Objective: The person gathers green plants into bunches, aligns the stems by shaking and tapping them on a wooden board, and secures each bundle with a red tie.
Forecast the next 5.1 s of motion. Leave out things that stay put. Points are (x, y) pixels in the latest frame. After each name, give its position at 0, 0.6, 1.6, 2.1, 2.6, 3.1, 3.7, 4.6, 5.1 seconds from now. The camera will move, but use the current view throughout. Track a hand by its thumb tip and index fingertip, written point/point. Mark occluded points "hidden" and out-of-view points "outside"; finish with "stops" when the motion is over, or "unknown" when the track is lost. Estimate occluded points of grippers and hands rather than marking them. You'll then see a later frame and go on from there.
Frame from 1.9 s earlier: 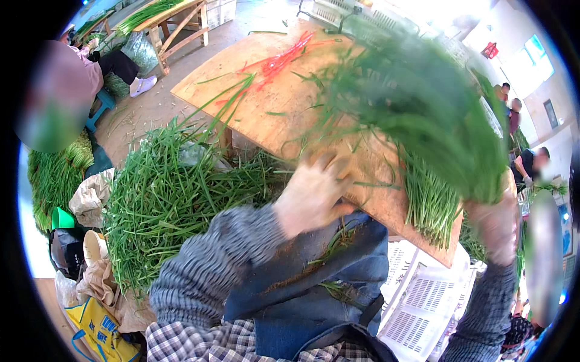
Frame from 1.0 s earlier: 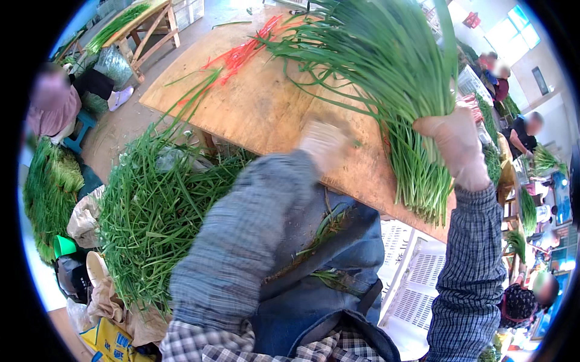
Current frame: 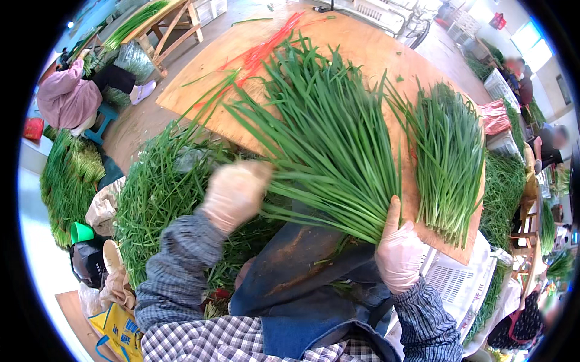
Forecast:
large bunch of green chives: (331, 149) (338, 147) (331, 149) (336, 154) (327, 155) (333, 146) (325, 152) (363, 190) (347, 193)
left hand: (249, 183)/(268, 168) (295, 125)/(304, 115) (169, 117)/(165, 121) (315, 66)/(334, 56) (168, 89)/(182, 73) (300, 180)/(326, 155) (236, 196)/(240, 174) (352, 192)/(363, 171) (248, 158)/(260, 138)
right hand: (399, 233)/(402, 201) (399, 235)/(403, 202) (393, 236)/(398, 203) (389, 240)/(397, 206) (393, 234)/(401, 203) (396, 234)/(404, 200) (398, 236)/(406, 199) (404, 281)/(416, 254) (405, 278)/(413, 249)

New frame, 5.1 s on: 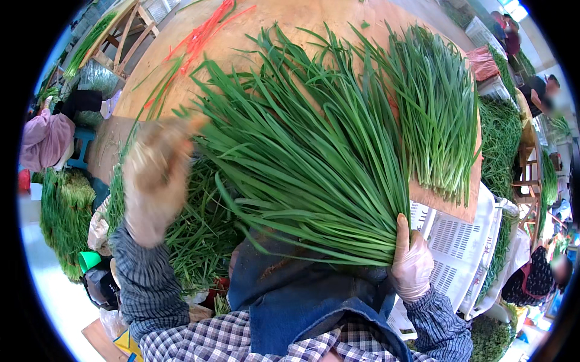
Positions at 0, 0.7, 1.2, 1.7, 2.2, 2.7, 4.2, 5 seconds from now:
large bunch of green chives: (322, 158) (394, 100) (260, 179) (264, 178) (265, 183) (265, 184) (275, 192) (278, 190)
left hand: (185, 148)/(190, 123) (342, 244)/(364, 190) (266, 216)/(270, 195) (268, 220)/(276, 202) (258, 223)/(268, 200) (257, 221)/(268, 197) (275, 243)/(250, 201) (279, 244)/(254, 201)
right hand: (403, 247)/(408, 215) (396, 231)/(425, 173) (256, 291)/(245, 267) (312, 249)/(298, 216) (319, 224)/(319, 195) (302, 235)/(296, 200) (312, 281)/(321, 259) (308, 269)/(329, 262)

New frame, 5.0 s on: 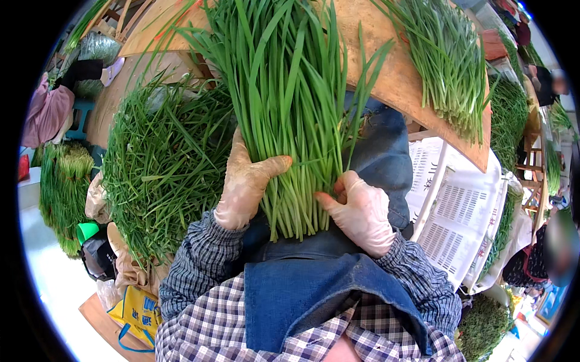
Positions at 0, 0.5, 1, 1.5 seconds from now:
left hand: (288, 160)/(262, 121) (305, 167)/(245, 118) (302, 166)/(244, 119) (331, 173)/(261, 102)
right hand: (318, 198)/(340, 193) (331, 198)/(339, 191) (333, 188)/(336, 185) (325, 212)/(325, 209)

